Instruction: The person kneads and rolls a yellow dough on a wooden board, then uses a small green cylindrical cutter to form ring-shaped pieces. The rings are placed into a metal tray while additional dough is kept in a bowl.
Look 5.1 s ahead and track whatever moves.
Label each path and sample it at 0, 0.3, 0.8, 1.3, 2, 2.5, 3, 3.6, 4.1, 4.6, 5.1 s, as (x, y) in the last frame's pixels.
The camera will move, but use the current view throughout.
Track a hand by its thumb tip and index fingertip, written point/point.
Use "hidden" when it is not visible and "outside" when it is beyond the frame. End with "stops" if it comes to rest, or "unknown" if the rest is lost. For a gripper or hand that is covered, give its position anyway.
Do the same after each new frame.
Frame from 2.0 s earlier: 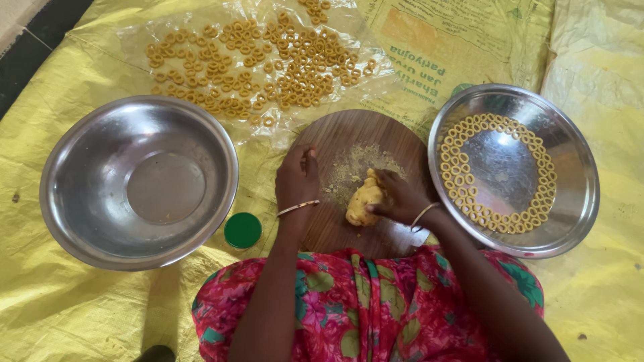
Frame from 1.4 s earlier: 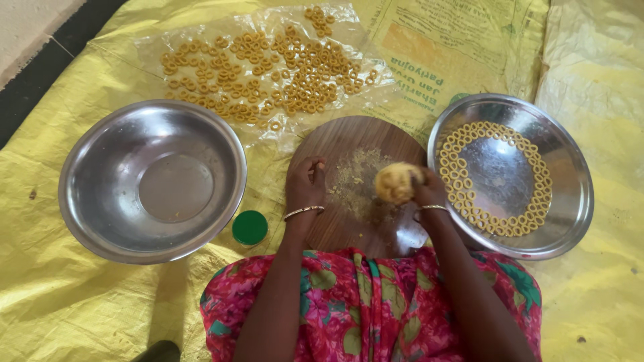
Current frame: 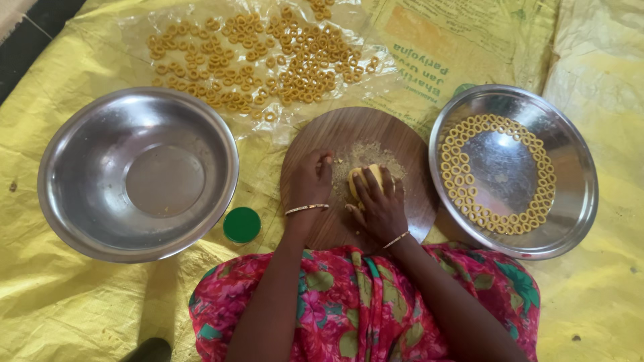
lump of yellow dough: (367, 185) (364, 171) (397, 149) (375, 180) (372, 168) (381, 185) (376, 183) (378, 206) (377, 178) (372, 183) (371, 170)
left hand: (329, 158)/(330, 153) (335, 158)/(335, 153) (332, 162)/(333, 156) (333, 160)/(333, 156) (341, 158)/(341, 154) (340, 164)/(338, 159) (341, 159)/(343, 154) (339, 163)/(339, 158) (344, 160)/(343, 153) stops
right hand: (350, 204)/(357, 173) (353, 161)/(362, 152) (401, 167)/(410, 143) (372, 174)/(374, 164) (355, 133)/(359, 108) (359, 187)/(359, 159) (349, 185)/(347, 156) (351, 232)/(349, 201) (350, 183)/(347, 155) (364, 184)/(369, 154) (366, 154)/(365, 126)

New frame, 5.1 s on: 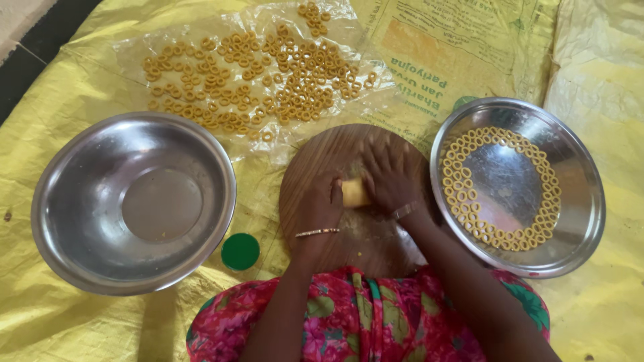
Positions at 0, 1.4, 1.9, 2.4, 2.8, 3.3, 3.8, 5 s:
lump of yellow dough: (370, 190) (374, 181) (374, 225) (376, 175) (372, 222) (367, 164) (374, 217) (375, 224)
right hand: (364, 174)/(363, 146) (326, 161)/(328, 132) (342, 255)/(337, 227) (331, 155)/(336, 125) (365, 252)/(365, 236) (354, 134)/(360, 109) (381, 249)/(376, 219) (385, 248)/(388, 215)

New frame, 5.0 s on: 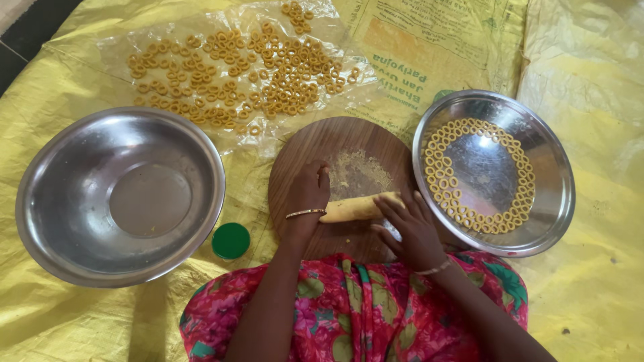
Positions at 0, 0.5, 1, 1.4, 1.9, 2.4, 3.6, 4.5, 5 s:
lump of yellow dough: (363, 208) (377, 166) (366, 181) (354, 153) (358, 199) (355, 155) (359, 197) (367, 184) (361, 193)
left hand: (326, 168)/(327, 164) (315, 161)/(314, 156) (334, 166)/(332, 156) (315, 154)/(312, 145) (303, 151)/(302, 145) (308, 152)/(308, 145) (310, 152)/(311, 146) (301, 150)/(301, 144) (348, 214)/(341, 192)
right hand: (375, 230)/(375, 199) (367, 186)/(378, 154) (351, 194)/(349, 166) (327, 129)/(330, 103) (342, 235)/(343, 201) (309, 136)/(314, 108) (321, 228)/(321, 199) (399, 160)/(410, 146) (378, 178)/(386, 160)

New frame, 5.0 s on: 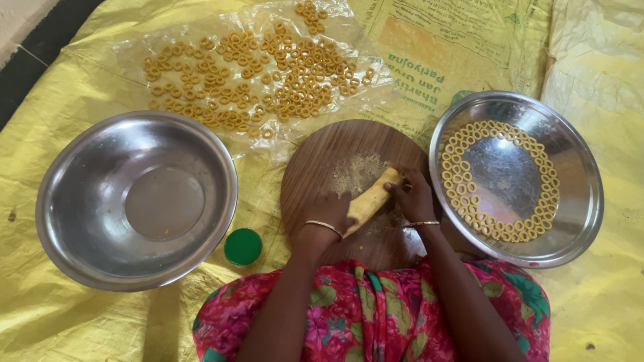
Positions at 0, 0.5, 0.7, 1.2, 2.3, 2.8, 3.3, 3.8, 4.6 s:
lump of yellow dough: (369, 200) (369, 197) (366, 200) (368, 198) (366, 195) (362, 200) (354, 204) (354, 203) (345, 196)
left hand: (354, 222)/(348, 199) (353, 228)/(344, 211) (355, 225)/(346, 212) (356, 224)/(346, 211) (355, 219)/(346, 213) (351, 211)/(346, 211) (345, 207)/(343, 208) (353, 206)/(343, 210) (325, 172)/(322, 166)
right hand: (387, 185)/(396, 167) (389, 171)/(392, 162) (375, 177)/(388, 165) (385, 177)/(389, 168) (385, 176)/(389, 160) (363, 203)/(376, 176) (361, 180)/(362, 161) (359, 169)/(360, 156) (337, 190)/(346, 176)

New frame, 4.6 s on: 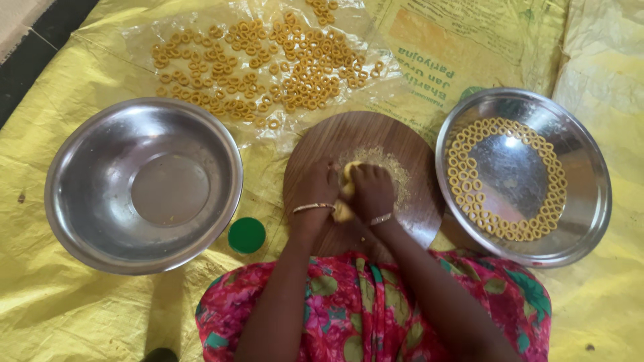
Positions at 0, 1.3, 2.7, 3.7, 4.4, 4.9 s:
lump of yellow dough: (353, 191) (392, 169) (384, 168) (376, 184) (359, 144) (371, 185)
right hand: (345, 185)/(355, 171) (403, 144)/(407, 140) (367, 184)/(374, 161) (356, 209)/(359, 178) (333, 113)/(341, 83) (354, 221)/(348, 202)

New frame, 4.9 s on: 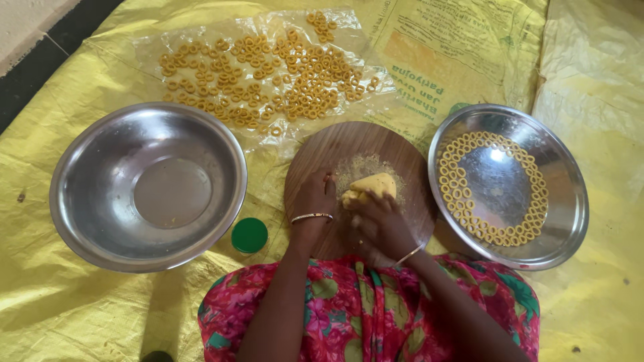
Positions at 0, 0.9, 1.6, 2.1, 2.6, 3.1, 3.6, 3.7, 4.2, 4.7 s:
lump of yellow dough: (371, 190) (366, 199) (362, 163) (377, 207) (373, 225) (353, 205) (355, 192) (355, 179) (358, 198) (364, 200)
left hand: (334, 177)/(331, 172) (333, 179)/(330, 173) (336, 174)/(335, 166) (330, 178)/(328, 173) (331, 177)/(329, 172) (331, 173)/(329, 170) (325, 155)/(326, 148) (326, 157)/(325, 149) (319, 170)/(318, 164) (321, 175)/(318, 169)
right hand: (356, 225)/(350, 207) (358, 209)/(362, 183) (338, 123)/(346, 97) (362, 242)/(361, 213) (356, 244)/(350, 218) (326, 173)/(323, 143) (337, 210)/(331, 185) (321, 183)/(321, 158) (331, 221)/(327, 195) (335, 230)/(323, 207)

